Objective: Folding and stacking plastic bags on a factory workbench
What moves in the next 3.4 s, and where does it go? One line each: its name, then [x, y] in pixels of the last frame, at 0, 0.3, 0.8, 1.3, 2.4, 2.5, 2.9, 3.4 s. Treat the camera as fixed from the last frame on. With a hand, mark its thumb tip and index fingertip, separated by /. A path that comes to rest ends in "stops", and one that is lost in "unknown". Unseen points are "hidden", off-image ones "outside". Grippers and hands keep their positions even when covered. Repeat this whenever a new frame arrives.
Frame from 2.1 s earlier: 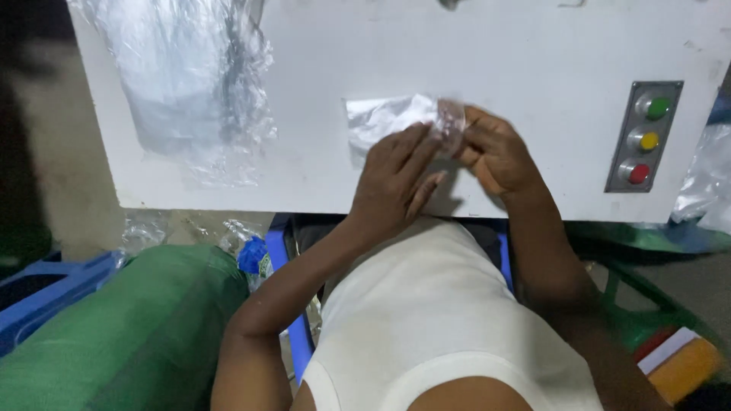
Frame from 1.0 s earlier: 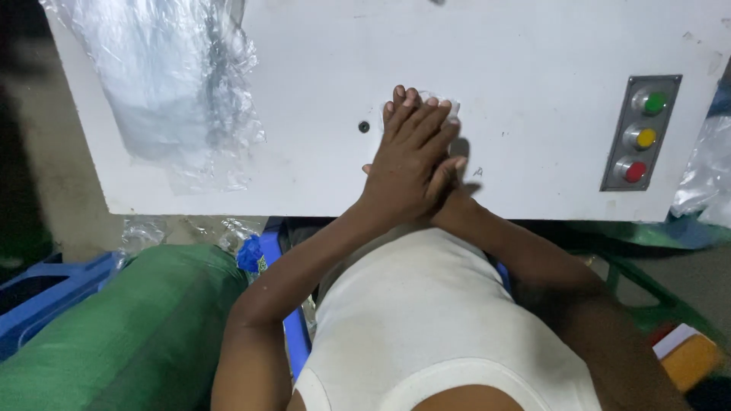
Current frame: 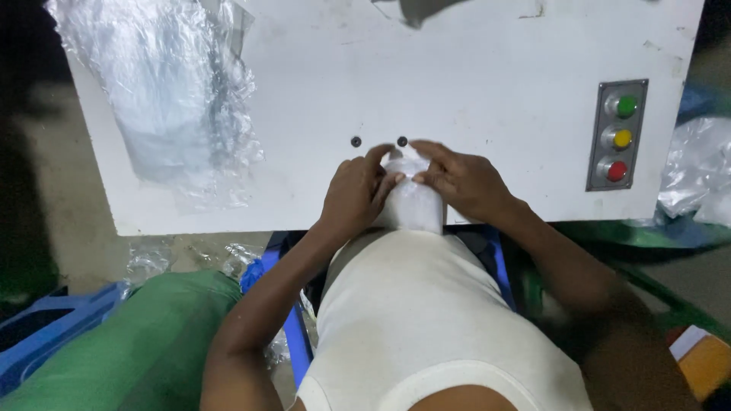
small folded clear plastic bag: [411, 194] [412, 201] [377, 165] [354, 159] [417, 165] [417, 165] [416, 204] outside
left hand: [402, 176]/[391, 151] [402, 181]/[389, 180] [362, 173]/[357, 178] [344, 166]/[338, 174] [411, 168]/[413, 169] [409, 166]/[410, 168] [414, 192]/[411, 190] [371, 176]/[370, 171]
right hand: [417, 174]/[417, 149] [416, 176]/[423, 174] unknown

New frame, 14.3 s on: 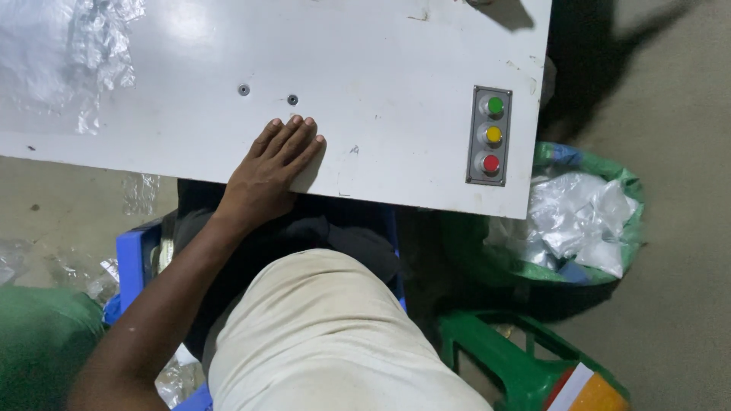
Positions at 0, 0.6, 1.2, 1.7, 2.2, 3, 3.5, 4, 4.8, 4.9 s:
stack of folded plastic bags: hidden outside outside outside outside [328, 100] [306, 132] [624, 278] hidden hidden
open green sack holding plastic bags: [562, 226] [562, 226] [562, 226] [562, 226] [562, 226] [562, 226] [562, 226] [562, 226] [529, 247] [526, 256]
left hand: [291, 194]/[323, 138] [301, 197]/[322, 140] [293, 151]/[286, 100] outside outside [275, 48]/outside [284, 93]/[288, 70] [320, 72]/[316, 70] [390, 87]/[379, 88] [387, 87]/[378, 87]

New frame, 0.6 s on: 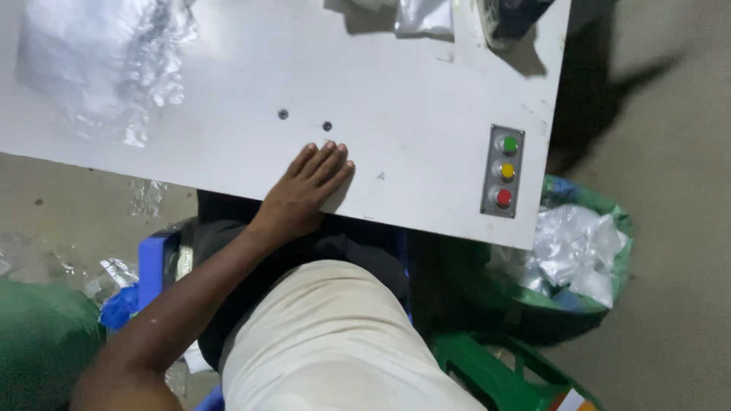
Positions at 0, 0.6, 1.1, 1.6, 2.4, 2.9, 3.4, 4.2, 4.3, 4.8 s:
small folded clear plastic bag: [425, 16] [425, 16] [428, 16] [387, 11] hidden hidden hidden hidden hidden hidden
stack of folded plastic bags: [371, 5] [371, 5] [371, 5] outside [354, 127] [326, 152] [617, 313] hidden hidden hidden
open green sack holding plastic bags: [565, 253] [565, 253] [565, 253] [565, 253] [565, 253] [565, 253] [565, 253] [526, 273] [523, 281] [556, 269]
left hand: [325, 216]/[352, 166] [332, 178]/[328, 131] outside outside [326, 86]/[330, 20] [323, 122]/[328, 101] [360, 107]/[355, 105] [419, 123]/[409, 124] [417, 123]/[408, 123] [420, 115]/[424, 113]

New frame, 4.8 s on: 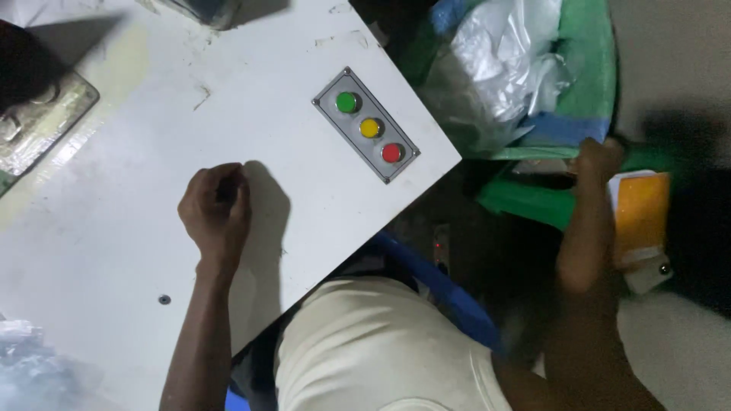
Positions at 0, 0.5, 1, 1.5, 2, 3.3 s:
open green sack holding plastic bags: [520, 74] [506, 57] [499, 47] [450, 104] stops
left hand: [236, 177]/[235, 171] [256, 176]/[233, 159] [246, 167]/[230, 158] [238, 178]/[228, 174] [228, 273]/[222, 256] [84, 362]/[119, 361]
right hand: [581, 136]/[587, 139] [402, 50]/[388, 29] [422, 30]/[412, 17] [381, 27]/[394, 10] [341, 113]/[333, 66] [58, 333]/[87, 333]

